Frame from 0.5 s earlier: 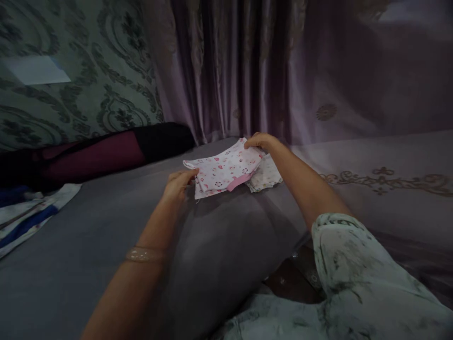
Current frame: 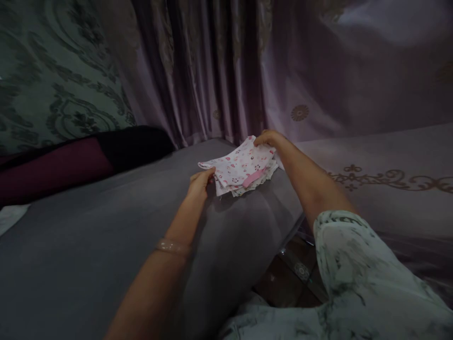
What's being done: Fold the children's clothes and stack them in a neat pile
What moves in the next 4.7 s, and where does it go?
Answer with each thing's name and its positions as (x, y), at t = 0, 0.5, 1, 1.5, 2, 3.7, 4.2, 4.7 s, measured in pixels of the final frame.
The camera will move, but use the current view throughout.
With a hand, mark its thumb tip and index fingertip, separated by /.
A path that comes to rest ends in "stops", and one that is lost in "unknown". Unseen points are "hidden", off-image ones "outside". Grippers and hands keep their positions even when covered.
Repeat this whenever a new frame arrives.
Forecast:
white baby garment with pink print and trim: (239, 166) (252, 160) (248, 164) (249, 164) (250, 163) (97, 229) stops
left hand: (215, 168)/(213, 173) (228, 170)/(225, 174) (230, 178)/(226, 182) (233, 184)/(228, 188) (239, 182)/(230, 197) (215, 197)/(210, 189) (139, 224)/(135, 214) (43, 264)/(48, 257)

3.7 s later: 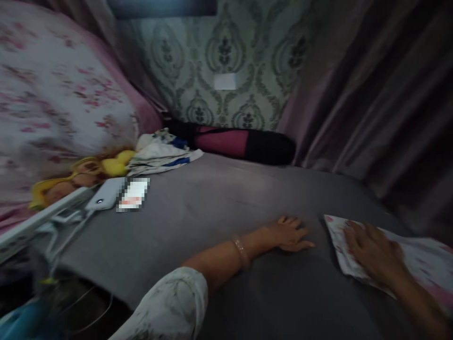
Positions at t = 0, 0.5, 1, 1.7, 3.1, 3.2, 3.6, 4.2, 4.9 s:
white baby shirt with blue trim: (157, 151) (157, 151) (157, 151) (155, 148) (188, 161) (192, 165) (201, 180) (229, 185) (233, 193)
left hand: (315, 247)/(310, 231) (237, 206)/(237, 196) (195, 187)/(196, 185) (148, 160)/(149, 157) (203, 165)/(206, 168) (210, 169)/(212, 172) (227, 183)/(228, 188) (218, 186)/(226, 178) (230, 185)/(233, 188)

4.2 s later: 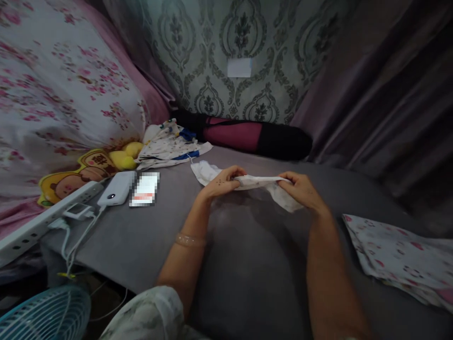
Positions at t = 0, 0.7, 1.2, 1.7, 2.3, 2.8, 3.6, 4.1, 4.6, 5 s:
white baby shirt with blue trim: (248, 182) (252, 190) (247, 186) (247, 187) (245, 186) (248, 187) (252, 183) (255, 177) (269, 157) (267, 155)
left hand: (238, 184)/(246, 176) (250, 183)/(252, 186) (231, 177)/(238, 173) (222, 181)/(227, 176) (227, 184)/(226, 181) (231, 184)/(226, 182) (228, 166)/(228, 169) (234, 142)/(230, 146) (243, 122)/(236, 124) (242, 123)/(237, 126)
right hand: (278, 181)/(274, 182) (271, 190)/(267, 188) (265, 180)/(263, 182) (268, 179)/(267, 182) (267, 179)/(266, 182) (270, 179)/(268, 182) (276, 180)/(274, 181) (307, 157)/(299, 161) (324, 138)/(314, 144) (315, 136)/(308, 142)

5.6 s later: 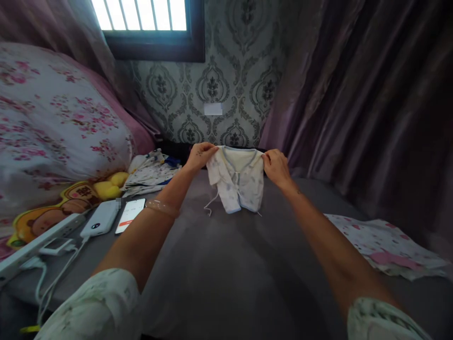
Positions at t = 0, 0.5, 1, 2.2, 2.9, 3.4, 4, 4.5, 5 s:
white baby shirt with blue trim: (237, 178) (235, 177) (232, 193) (230, 220) (230, 212) stops
left hand: (219, 148)/(217, 151) (214, 149)/(214, 151) (199, 154)/(199, 154) (216, 189)/(214, 192) (219, 185)/(218, 186) (221, 184)/(218, 185) (202, 188)/(197, 191) (201, 187)/(201, 185) unknown
right hand: (264, 154)/(261, 159) (263, 155)/(263, 160) (272, 167)/(271, 168) (249, 195)/(252, 196) (245, 188)/(245, 190) (244, 187)/(244, 188) (272, 199)/(273, 202) (272, 198)/(272, 197) (280, 202)/(279, 200)

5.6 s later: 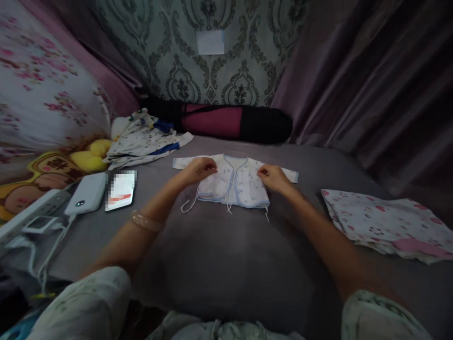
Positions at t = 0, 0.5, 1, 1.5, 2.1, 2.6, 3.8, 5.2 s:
left hand: (214, 170)/(214, 170) (219, 197)/(219, 193) (229, 185)/(229, 187) (236, 211)/(233, 208) (207, 198)/(206, 184) (199, 198)/(203, 195) (228, 189)/(215, 175) (231, 189)/(231, 180)
right hand: (261, 174)/(258, 174) (239, 196)/(238, 192) (244, 179)/(243, 179) (230, 185)/(230, 191) (260, 208)/(260, 194) (265, 207)/(261, 200) (236, 165)/(234, 164) (239, 173)/(238, 169)

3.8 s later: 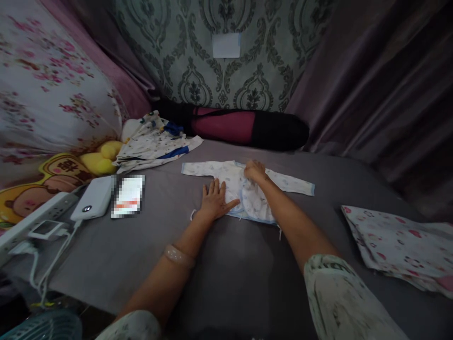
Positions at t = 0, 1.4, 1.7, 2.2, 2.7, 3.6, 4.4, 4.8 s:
left hand: (239, 200)/(225, 183) (241, 200)/(242, 190) (248, 206)/(246, 192) (249, 208)/(243, 192) (247, 206)/(243, 193) (235, 202)/(235, 188) (205, 188)/(205, 188) (220, 193)/(221, 183)
right hand: (246, 173)/(244, 172) (250, 182)/(248, 178) (250, 196)/(251, 185) (249, 178)/(253, 170) (253, 171)/(255, 165) (247, 231)/(243, 213) (229, 195)/(238, 183) (223, 176)/(224, 178)

